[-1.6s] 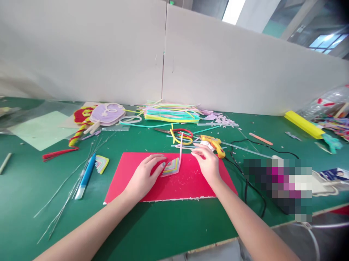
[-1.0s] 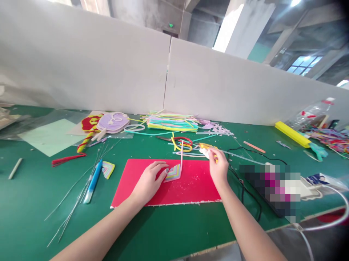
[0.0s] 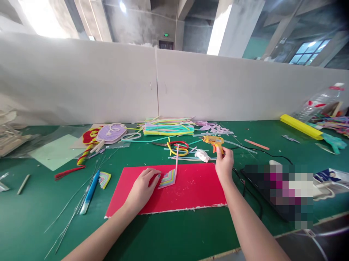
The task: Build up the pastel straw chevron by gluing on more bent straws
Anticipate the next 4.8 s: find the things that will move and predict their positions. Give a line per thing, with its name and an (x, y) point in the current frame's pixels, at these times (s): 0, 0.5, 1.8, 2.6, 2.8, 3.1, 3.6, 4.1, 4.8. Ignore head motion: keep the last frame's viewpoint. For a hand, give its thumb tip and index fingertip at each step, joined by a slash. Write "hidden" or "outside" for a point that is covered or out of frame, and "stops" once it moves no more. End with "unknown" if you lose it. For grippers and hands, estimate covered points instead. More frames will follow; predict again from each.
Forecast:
yellow hot glue gun: (214, 142) (206, 144) (192, 154) stops
long translucent glue stick: (240, 146) (228, 143) (204, 137) stops
left hand: (159, 175)/(162, 174) (167, 165)/(166, 170) (172, 170)/(170, 171) stops
right hand: (219, 148)/(219, 148) (202, 152)/(209, 149) (195, 160)/(195, 154) stops

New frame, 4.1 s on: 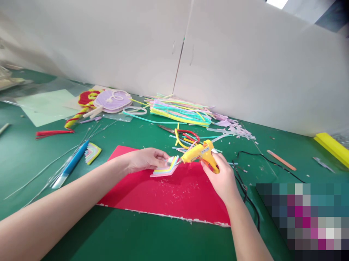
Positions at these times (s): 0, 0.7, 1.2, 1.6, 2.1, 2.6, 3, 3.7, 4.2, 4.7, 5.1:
pastel straw chevron: (166, 167) (167, 167) (167, 167) (167, 171) (154, 171) stops
yellow hot glue gun: (200, 152) (200, 152) (203, 151) (211, 145) (171, 157) (193, 169) (197, 180) (192, 165) (189, 169) (237, 140) (224, 133)
red foam mat: (165, 187) (165, 187) (165, 187) (165, 187) (165, 187) (165, 187) (165, 187) (165, 187) (165, 187) (152, 185) (152, 187)
long translucent glue stick: (221, 136) (222, 137) (236, 133) (244, 141) (232, 135) (289, 213) (278, 219) (257, 179) (256, 174) (286, 114) (300, 140)
left hand: (173, 167)/(171, 164) (172, 166)/(171, 164) (173, 168)/(171, 164) (179, 159)/(178, 158) (193, 167)/(199, 169) (207, 200)/(209, 223) (216, 221)/(208, 229) (209, 189)/(213, 196) (208, 193)/(208, 181) (190, 235)/(210, 203) (197, 224)/(212, 202)
right hand: (204, 162)/(204, 154) (207, 161)/(205, 153) (208, 160)/(209, 152) (203, 158)/(211, 153) (208, 180)/(211, 165) (260, 198)/(254, 192) (268, 212)/(269, 238) (261, 180)/(252, 179) (190, 194)/(192, 173) (252, 151)/(252, 151) (218, 149)/(229, 141)

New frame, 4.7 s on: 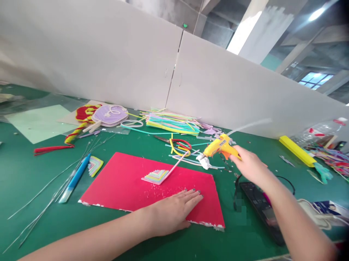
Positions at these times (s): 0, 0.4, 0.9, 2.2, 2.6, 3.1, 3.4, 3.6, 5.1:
pastel straw chevron: (157, 175) (157, 175) (157, 175) (166, 164) (166, 163) (166, 163) (167, 163) (167, 163) (168, 173)
yellow hot glue gun: (220, 146) (210, 141) (196, 156) (196, 156) (197, 156) (197, 156) (198, 156) (199, 155) (205, 155)
long translucent glue stick: (249, 125) (258, 143) (221, 152) (224, 145) (224, 145) (225, 145) (225, 146) (227, 146) (233, 161)
left hand: (190, 228)/(205, 199) (196, 219)/(206, 198) (189, 190)/(186, 192) (173, 162)/(168, 164) (173, 161)/(168, 165) (172, 161)/(168, 165) (173, 161)/(167, 165) (172, 161)/(168, 166) (173, 173)/(168, 174)
right hand: (232, 153)/(232, 154) (207, 154)/(215, 147) (190, 166)/(196, 163) (194, 165)/(198, 162) (195, 165)/(198, 162) (197, 165)/(199, 162) (198, 164)/(199, 162) (198, 163)/(200, 161) (204, 161)/(210, 158)

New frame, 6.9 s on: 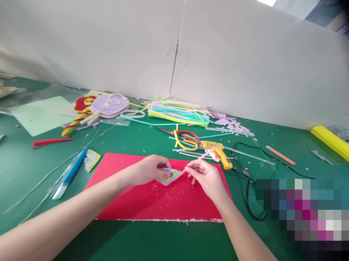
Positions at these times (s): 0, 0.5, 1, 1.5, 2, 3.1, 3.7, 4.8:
left hand: (173, 175)/(170, 176) (169, 171)/(174, 165) (167, 181)/(171, 177) (167, 182)/(171, 178) (169, 187)/(177, 177) (170, 196)/(174, 184) (169, 193)/(175, 180) (162, 182)/(169, 181)
right hand: (187, 167)/(188, 168) (189, 165)/(188, 164) (180, 171)/(177, 170) (178, 173)/(177, 174) stops

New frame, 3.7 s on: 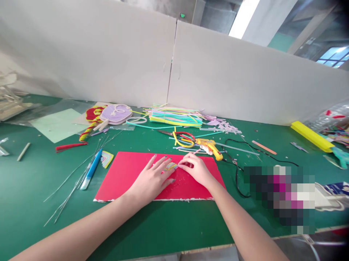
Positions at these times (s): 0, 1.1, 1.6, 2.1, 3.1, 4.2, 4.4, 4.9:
yellow hot glue gun: (209, 146) (209, 146) (209, 146) (209, 146) (208, 144) (220, 140) stops
long translucent glue stick: (237, 149) (237, 149) (237, 149) (237, 149) (237, 146) (250, 147) stops
left hand: (173, 178)/(177, 169) (167, 171)/(172, 171) (157, 159)/(163, 158) (158, 160)/(162, 155) (171, 177)/(166, 156) (171, 176)/(167, 156) (171, 176)/(167, 156) (152, 156)/(154, 149)
right hand: (179, 165)/(179, 165) (179, 165)/(178, 166) (179, 164)/(178, 166) (177, 163)/(174, 164) (214, 151)/(214, 154) (195, 141)/(192, 138) (188, 143)/(186, 138) (189, 143)/(186, 139)

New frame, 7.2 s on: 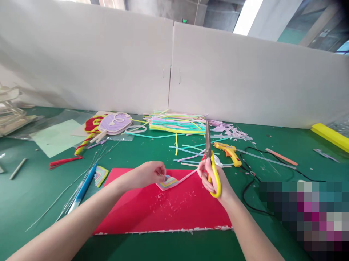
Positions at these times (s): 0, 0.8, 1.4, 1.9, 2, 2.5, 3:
pastel straw chevron: (167, 182) (165, 169) (167, 174) (167, 178) (168, 174) (172, 171) (180, 158)
red and yellow scissors: (210, 159) (214, 162) (210, 164) (208, 164) (206, 165) (211, 165) (223, 160)
left hand: (166, 178)/(164, 177) (166, 160)/(163, 159) (168, 163)/(168, 156) (164, 178)/(170, 169) (165, 175)/(170, 166) (167, 150)/(172, 153) (176, 164)/(178, 160)
right hand: (205, 160)/(199, 170) (207, 160)/(200, 172) (204, 160)/(197, 173) (201, 162)/(193, 172) (199, 163)/(190, 171) (198, 165)/(189, 162) (211, 158)/(199, 152)

